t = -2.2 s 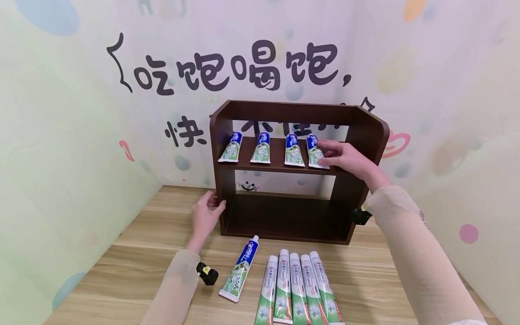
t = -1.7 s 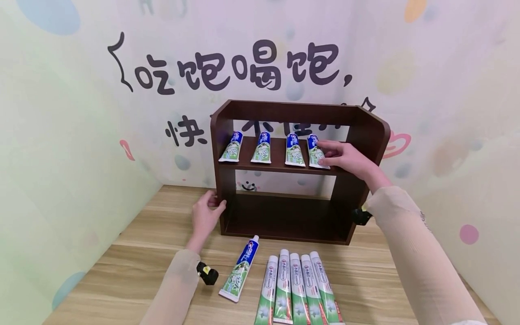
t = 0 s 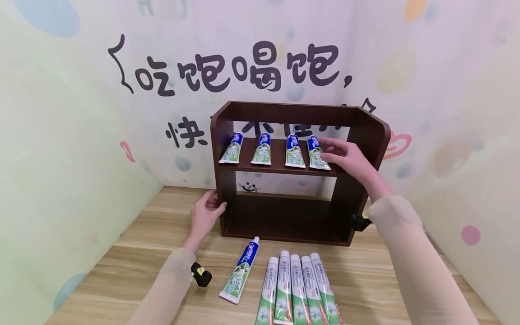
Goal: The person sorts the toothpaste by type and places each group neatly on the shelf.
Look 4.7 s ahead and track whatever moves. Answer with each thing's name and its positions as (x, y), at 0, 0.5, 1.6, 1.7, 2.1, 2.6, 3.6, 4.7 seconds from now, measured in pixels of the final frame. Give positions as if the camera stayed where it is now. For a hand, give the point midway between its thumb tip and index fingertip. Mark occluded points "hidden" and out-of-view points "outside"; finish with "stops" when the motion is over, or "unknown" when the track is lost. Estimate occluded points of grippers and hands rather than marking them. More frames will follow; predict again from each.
right hand: (319, 147) (298, 167) (259, 224) (257, 227) (249, 240) (242, 252) (238, 246) (240, 241)

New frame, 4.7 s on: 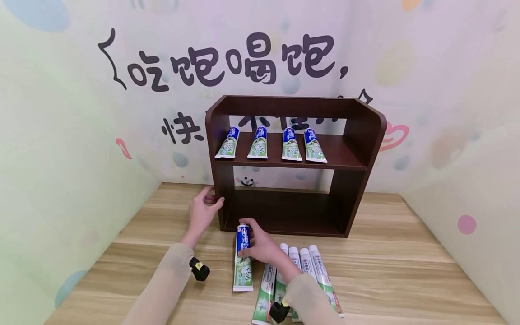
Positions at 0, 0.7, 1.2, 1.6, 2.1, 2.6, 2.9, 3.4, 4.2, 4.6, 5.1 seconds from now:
blue and green Crest toothpaste tube: (243, 257) (248, 252) (253, 244) (256, 237) (262, 231) (275, 221) (285, 217) (301, 207) (332, 179) (341, 163) (348, 149)
right hand: (239, 235) (243, 232) (247, 228) (257, 222) (263, 218) (277, 208) (285, 206) (304, 199) (335, 174) (345, 160) (347, 156)

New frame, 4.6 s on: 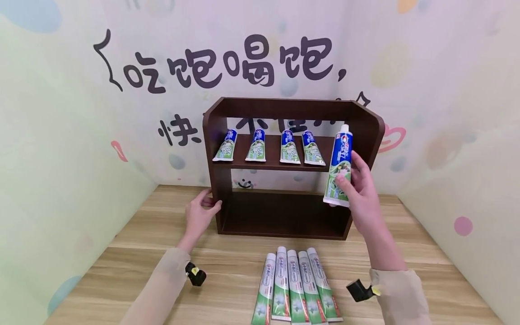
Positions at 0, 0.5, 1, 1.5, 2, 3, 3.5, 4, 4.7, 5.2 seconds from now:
blue and green Crest toothpaste tube: (340, 167) (347, 152) (347, 147) (344, 151) (342, 155) (342, 154) (342, 153) (339, 151) stops

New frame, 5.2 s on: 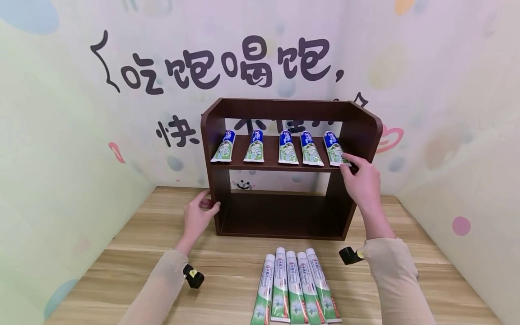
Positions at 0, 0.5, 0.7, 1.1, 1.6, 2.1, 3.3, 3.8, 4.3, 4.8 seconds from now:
right hand: (342, 157) (344, 158) (344, 164) (340, 183) (334, 204) (327, 224) (321, 258) (312, 267) stops

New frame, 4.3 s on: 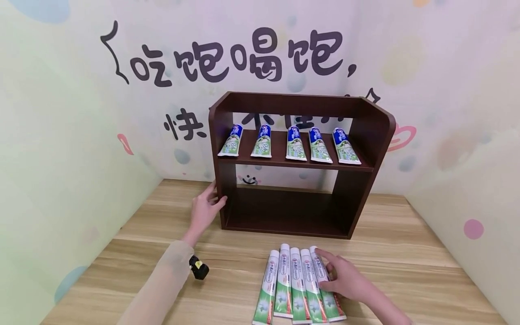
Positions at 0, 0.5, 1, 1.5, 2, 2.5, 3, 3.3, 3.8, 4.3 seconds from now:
white and green toothpaste tube: (327, 283) (329, 284) (331, 284) (331, 284) (330, 283) (329, 280) (319, 255) (308, 244) (288, 229) (273, 215)
left hand: (222, 188) (223, 196) (223, 206) (224, 213) (224, 216) (223, 214) (222, 212) (222, 213) stops
right hand: (315, 267) (316, 267) (319, 265) (318, 266) (318, 266) (319, 264) (313, 240) (302, 229) (287, 214) (275, 203)

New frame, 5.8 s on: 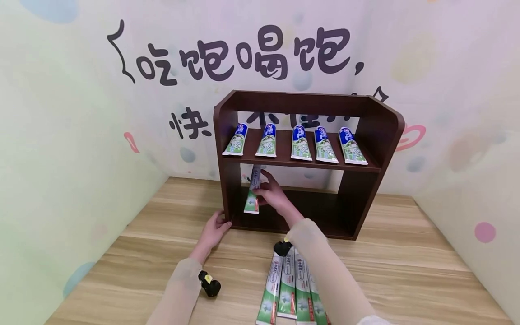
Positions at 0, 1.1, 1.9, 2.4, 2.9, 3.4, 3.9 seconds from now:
white and green toothpaste tube: (253, 190) (248, 199) (246, 202) (242, 205) stops
right hand: (256, 180) (250, 196) (246, 199) (243, 205) stops

